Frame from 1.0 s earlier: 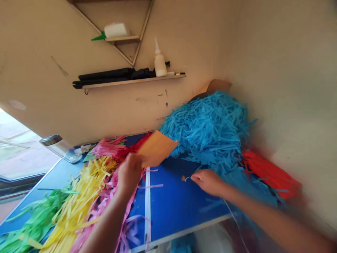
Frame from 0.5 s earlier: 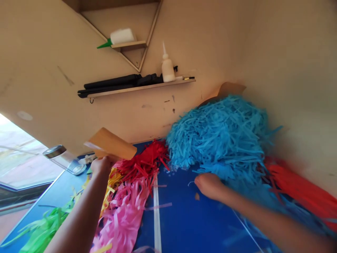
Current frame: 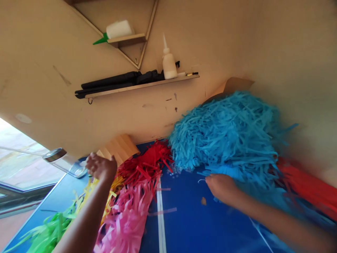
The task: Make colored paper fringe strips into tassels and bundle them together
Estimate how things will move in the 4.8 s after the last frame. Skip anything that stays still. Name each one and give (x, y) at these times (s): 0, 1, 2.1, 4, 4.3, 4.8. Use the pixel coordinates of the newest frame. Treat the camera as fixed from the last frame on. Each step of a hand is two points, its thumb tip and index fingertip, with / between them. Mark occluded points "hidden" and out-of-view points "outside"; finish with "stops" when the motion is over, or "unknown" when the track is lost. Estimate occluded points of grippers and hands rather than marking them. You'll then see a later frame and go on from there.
red fringed paper sheet: hidden (144, 165) (144, 161) outside outside (208, 241)
thin white ribbon: (253, 224) (249, 212) stops
left hand: (117, 151)/(109, 147) (152, 159)/(149, 157) (144, 153)/(143, 152) outside outside outside/(204, 250)
right hand: (211, 182)/(210, 186) (174, 181)/(174, 179) (147, 176)/(154, 165) (295, 208)/(282, 203) outside outside

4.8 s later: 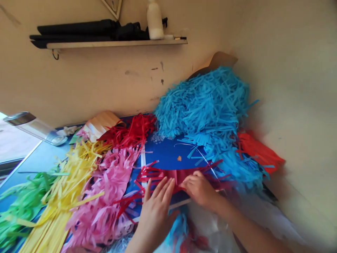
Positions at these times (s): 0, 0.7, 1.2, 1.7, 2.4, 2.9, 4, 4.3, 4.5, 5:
red fringed paper sheet: (176, 180) (175, 180) (176, 180) (179, 177) (177, 175) (176, 175) stops
left hand: (167, 204)/(172, 183) (166, 178)/(165, 182) (167, 175)/(163, 182) (170, 184)/(173, 183) (168, 180)/(170, 180) (167, 173)/(164, 179) (165, 176)/(168, 179) (162, 178)/(162, 181) (161, 176)/(161, 179) (162, 176)/(162, 178)
right hand: (184, 188)/(179, 190) (185, 175)/(187, 178) (185, 174)/(187, 177) (191, 173)/(188, 172) (187, 175)/(186, 177) (186, 170)/(191, 173) (179, 170)/(180, 173) (183, 170)/(185, 171) (183, 169)/(186, 170) (185, 169)/(186, 168)

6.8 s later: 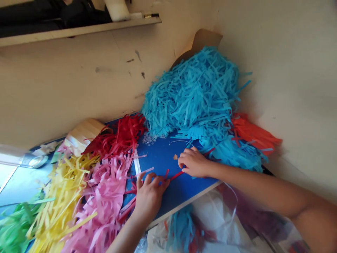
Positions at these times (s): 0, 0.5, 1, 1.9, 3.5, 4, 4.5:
red fringed paper sheet: (175, 177) (168, 187) (178, 250) (162, 247) hidden hidden hidden
thin white ribbon: (191, 144) (191, 144) (191, 144) (191, 144) (163, 137) (177, 148) (200, 165)
left hand: (161, 184)/(169, 181) (165, 190)/(168, 189) (170, 237)/(174, 235) (155, 233)/(162, 225) unknown
right hand: (182, 170)/(182, 169) (170, 184)/(176, 188) (171, 247)/(180, 240) (148, 225)/(161, 222) (161, 144)/(159, 144) (163, 147)/(162, 149) (168, 229)/(170, 223)

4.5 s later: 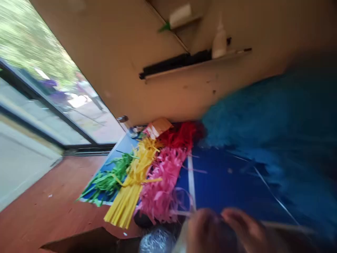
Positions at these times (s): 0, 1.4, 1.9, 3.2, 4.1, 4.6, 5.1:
red fringed paper sheet: hidden (223, 239) (229, 247) (210, 235) outside (193, 235) (193, 235)
thin white ribbon: (266, 184) (273, 192) (274, 193) (218, 213) (291, 213) outside outside
left hand: (213, 220)/(216, 227) (224, 224)/(226, 223) (221, 218)/(229, 222) (207, 209)/(202, 208) (215, 235)/(222, 239) (178, 183)/(182, 185) (168, 178)/(173, 180)
right hand: (223, 216)/(222, 216) (229, 217)/(229, 222) (234, 216)/(234, 221) (217, 208)/(218, 214) unknown

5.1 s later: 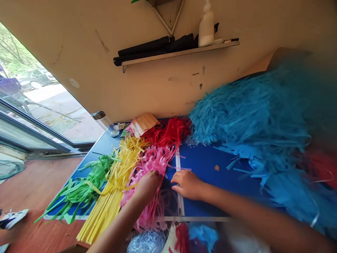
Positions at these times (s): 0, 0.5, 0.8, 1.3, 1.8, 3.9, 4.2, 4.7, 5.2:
pink fringed paper sheet: (152, 179) (152, 178) (154, 174) (152, 176) (130, 173) (219, 196) (220, 191) (211, 186) (211, 185)
left hand: (156, 180)/(161, 182) (157, 177)/(160, 180) (152, 173)/(155, 175) (148, 177)/(148, 179) (104, 142)/(102, 147) (201, 194)/(217, 187) (205, 190)/(216, 184) (202, 209)/(211, 188) (203, 185)/(201, 189)
right hand: (173, 188)/(171, 184) (171, 184)/(170, 184) (163, 187)/(158, 179) (158, 191)/(154, 180) (154, 195)/(154, 182) unknown

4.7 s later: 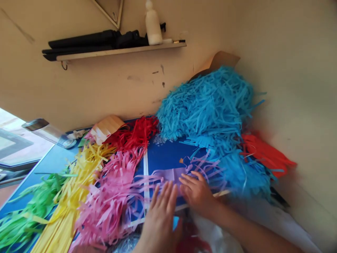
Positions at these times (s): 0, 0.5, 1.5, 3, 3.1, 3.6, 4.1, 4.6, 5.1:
pink fringed paper sheet: (173, 183) (175, 181) (174, 184) (173, 179) (172, 178) (172, 177) stops
left hand: (164, 207)/(171, 185) (166, 184)/(166, 188) (163, 181)/(162, 181) (162, 178)/(159, 186) (161, 177)/(160, 184) (166, 180)/(167, 181) (160, 181)/(161, 184) (161, 178)/(159, 183) (165, 180)/(167, 182)
right hand: (184, 190)/(179, 191) (185, 177)/(190, 184) (183, 174)/(188, 177) (184, 172)/(188, 177) (184, 172)/(187, 174) (177, 175)/(180, 177) (182, 175)/(184, 175) (184, 171)/(186, 172) (177, 174)/(179, 176)

